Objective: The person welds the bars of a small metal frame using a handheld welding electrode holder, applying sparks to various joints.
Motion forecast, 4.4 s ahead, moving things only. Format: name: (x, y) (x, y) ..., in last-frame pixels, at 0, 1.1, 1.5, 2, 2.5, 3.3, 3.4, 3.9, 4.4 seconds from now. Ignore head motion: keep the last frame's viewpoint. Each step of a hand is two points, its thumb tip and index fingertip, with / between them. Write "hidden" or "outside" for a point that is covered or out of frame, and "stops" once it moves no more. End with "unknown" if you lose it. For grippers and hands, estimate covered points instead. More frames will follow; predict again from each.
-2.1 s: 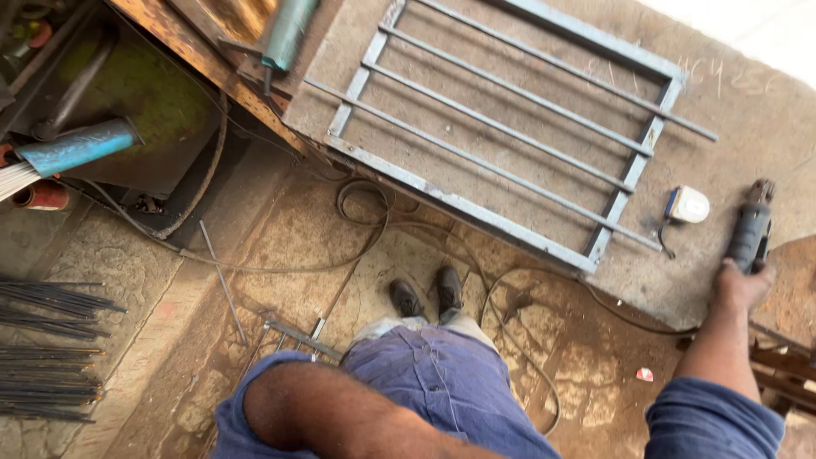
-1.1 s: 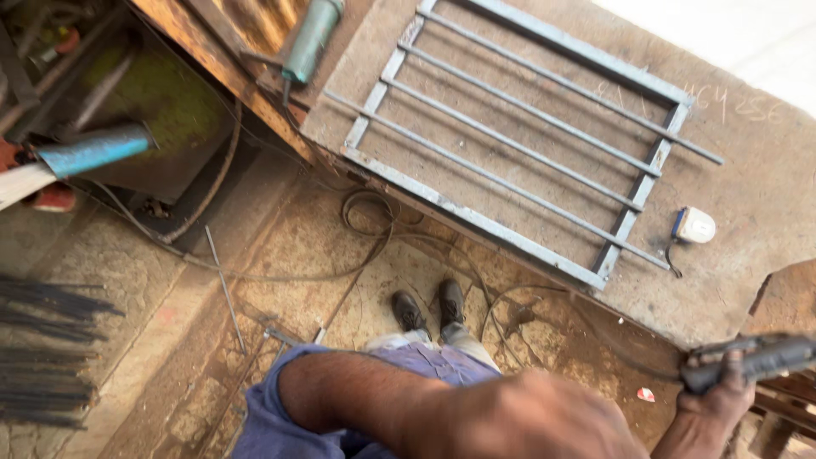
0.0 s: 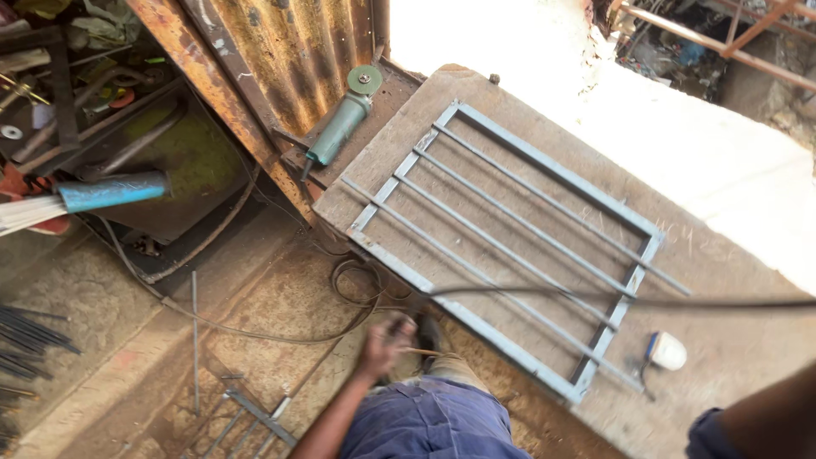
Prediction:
dark welding cable: (535, 291) (505, 254) stops
left hand: (409, 326)/(413, 326) (457, 238)/(444, 235) stops
right hand: (794, 235)/(807, 215) (531, 197)/(518, 175) (527, 193)/(515, 170) (522, 197)/(518, 171) (527, 193)/(516, 168) (524, 192)/(516, 169) (525, 192)/(516, 168) (525, 192)/(516, 165) (527, 188)/(527, 154)

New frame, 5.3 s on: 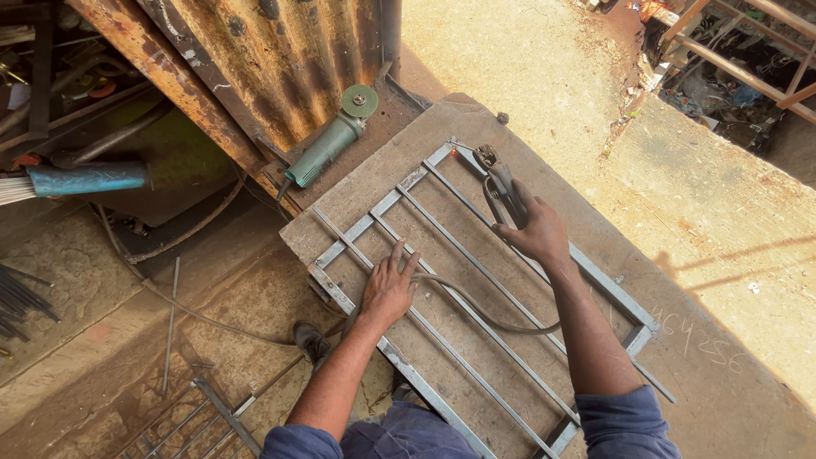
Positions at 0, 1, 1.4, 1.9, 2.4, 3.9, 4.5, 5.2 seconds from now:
left hand: (415, 284)/(414, 250) (415, 283)/(413, 249) (418, 281)/(414, 248) (433, 284)/(412, 248) (436, 287)/(416, 232) stops
right hand: (498, 231)/(518, 180) (498, 228)/(517, 176) (501, 226)/(520, 178) (509, 225)/(524, 174) (517, 226)/(532, 179) (525, 209)/(518, 191) stops

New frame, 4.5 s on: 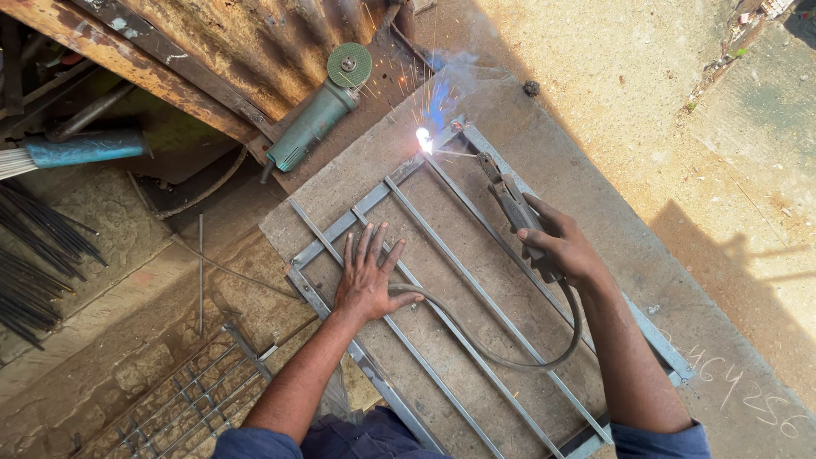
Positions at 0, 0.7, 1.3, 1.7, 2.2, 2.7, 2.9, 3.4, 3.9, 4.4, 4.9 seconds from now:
black welding electrode holder: (518, 217) (519, 215) (517, 219) (518, 216) (513, 213) (480, 229) stops
left hand: (416, 301)/(400, 236) (418, 301)/(402, 238) (415, 304)/(398, 240) (416, 305)/(399, 238) (416, 305)/(397, 238) (416, 305)/(398, 240) (416, 305)/(398, 241) (416, 307)/(399, 241) (417, 305)/(399, 240) (416, 305)/(397, 242) (417, 299)/(394, 273)
right hand: (520, 233)/(530, 199) (524, 236)/(527, 199) (522, 242)/(525, 201) (522, 244)/(527, 198) (515, 249)/(527, 200) (484, 263)/(488, 213) (481, 262)/(487, 213) (482, 265)/(487, 214) (485, 265)/(490, 217) (485, 264)/(488, 215) (486, 259)/(491, 212)

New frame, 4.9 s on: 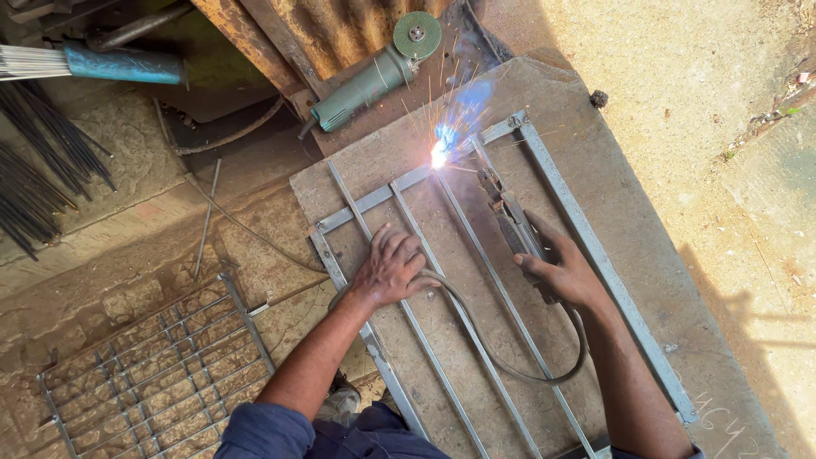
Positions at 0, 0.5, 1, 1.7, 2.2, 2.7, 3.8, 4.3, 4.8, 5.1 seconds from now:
black welding electrode holder: (518, 231) (515, 230) (504, 233) (469, 247) (470, 247) (468, 247) (459, 248) (454, 248) (450, 248) (440, 254)
dark welding cable: (481, 340) (454, 338) (448, 353) (437, 362) (431, 355) (429, 361) (420, 357) (418, 354) (417, 358) (408, 363)
left hand: (435, 287)/(415, 256) (398, 298)/(375, 283) (379, 315)/(368, 297) (368, 322)/(361, 303) (370, 314)/(362, 300) (362, 306)/(345, 312) (357, 300)/(355, 312) (358, 299)/(353, 315) (358, 300)/(355, 314) (358, 301)/(358, 308)
right hand: (520, 260)/(531, 214) (519, 261)/(529, 213) (501, 274)/(521, 219) (463, 276)/(475, 224) (467, 277)/(480, 224) (468, 278)/(480, 227) (457, 279)/(471, 225) (449, 285)/(469, 228) (447, 287)/(466, 230) (437, 287)/(455, 236)

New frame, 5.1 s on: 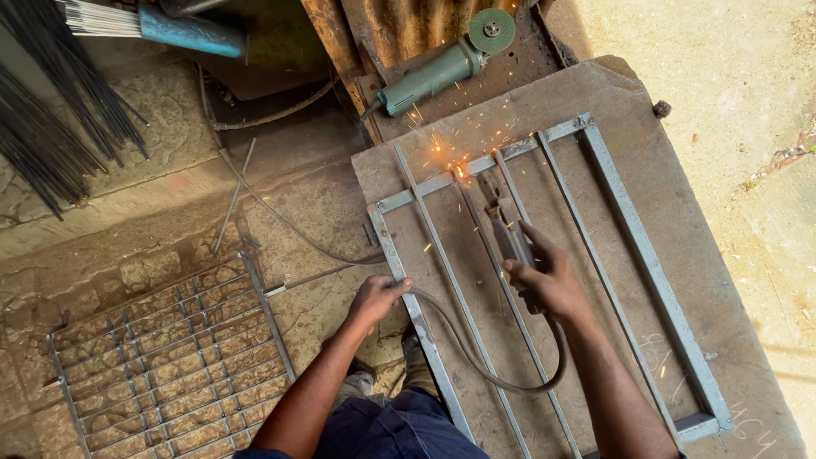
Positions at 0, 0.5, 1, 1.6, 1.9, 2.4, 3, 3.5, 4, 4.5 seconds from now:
black welding electrode holder: (511, 238) (482, 240) (481, 242) (486, 239) (485, 239) (485, 241) (483, 247) (436, 274) stops
dark welding cable: (463, 344) (461, 346) (460, 345) (464, 342) (463, 342) (466, 344) (379, 314) (350, 326) (361, 313) (367, 298)
left hand: (410, 281)/(406, 290) (411, 281)/(408, 288) (410, 281)/(407, 286) (412, 280)/(407, 291) (411, 280)/(408, 289) (411, 285)/(396, 299) (281, 276)/(280, 287) (225, 285)/(234, 299) (244, 287)/(252, 302) (260, 284)/(265, 304)
right hand: (509, 269)/(525, 223) (483, 270)/(495, 226) (481, 273)/(493, 227) (486, 271)/(500, 224) (486, 272)/(500, 225) (486, 274)/(499, 223) (478, 281)/(497, 232) (432, 305)/(453, 262) (432, 304)/(448, 264) (435, 302)/(443, 263)

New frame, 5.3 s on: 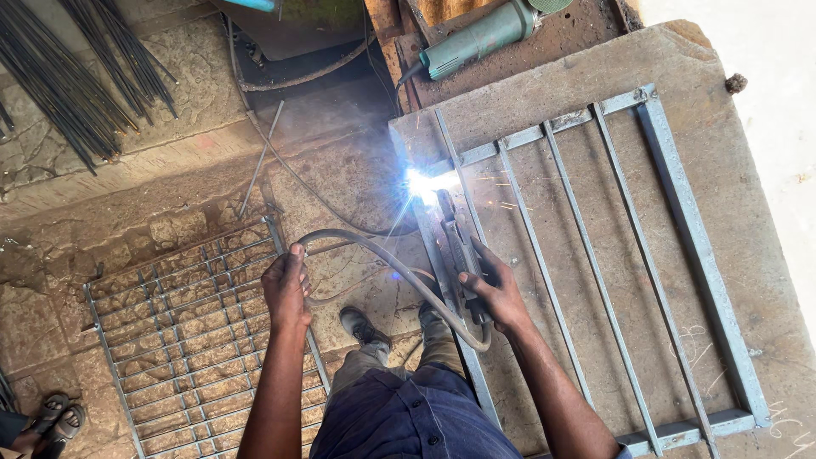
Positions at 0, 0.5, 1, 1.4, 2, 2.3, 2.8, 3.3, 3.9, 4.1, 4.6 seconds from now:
black welding electrode holder: (460, 250) (462, 251) (464, 251) (447, 248) (438, 245) (435, 247) (446, 243) (439, 248) (442, 237) stops
dark welding cable: (398, 264) (401, 264) (399, 259) (376, 260) (365, 261) (360, 264) (366, 271) (364, 265) (368, 258) stops
left hand: (296, 247)/(300, 268) (298, 246)/(301, 268) (297, 240)/(297, 266) (291, 219)/(278, 248) (287, 220)/(272, 246) (286, 226)/(268, 253) (288, 230)/(269, 257) (286, 226)/(275, 255) stops
right hand: (461, 279)/(473, 239) (461, 281)/(473, 240) (462, 281)/(477, 237) (429, 287)/(467, 237) (415, 278)/(462, 235) (415, 278)/(455, 230) (424, 277)/(467, 235) (414, 279)/(454, 234) (417, 272)/(459, 233) stops

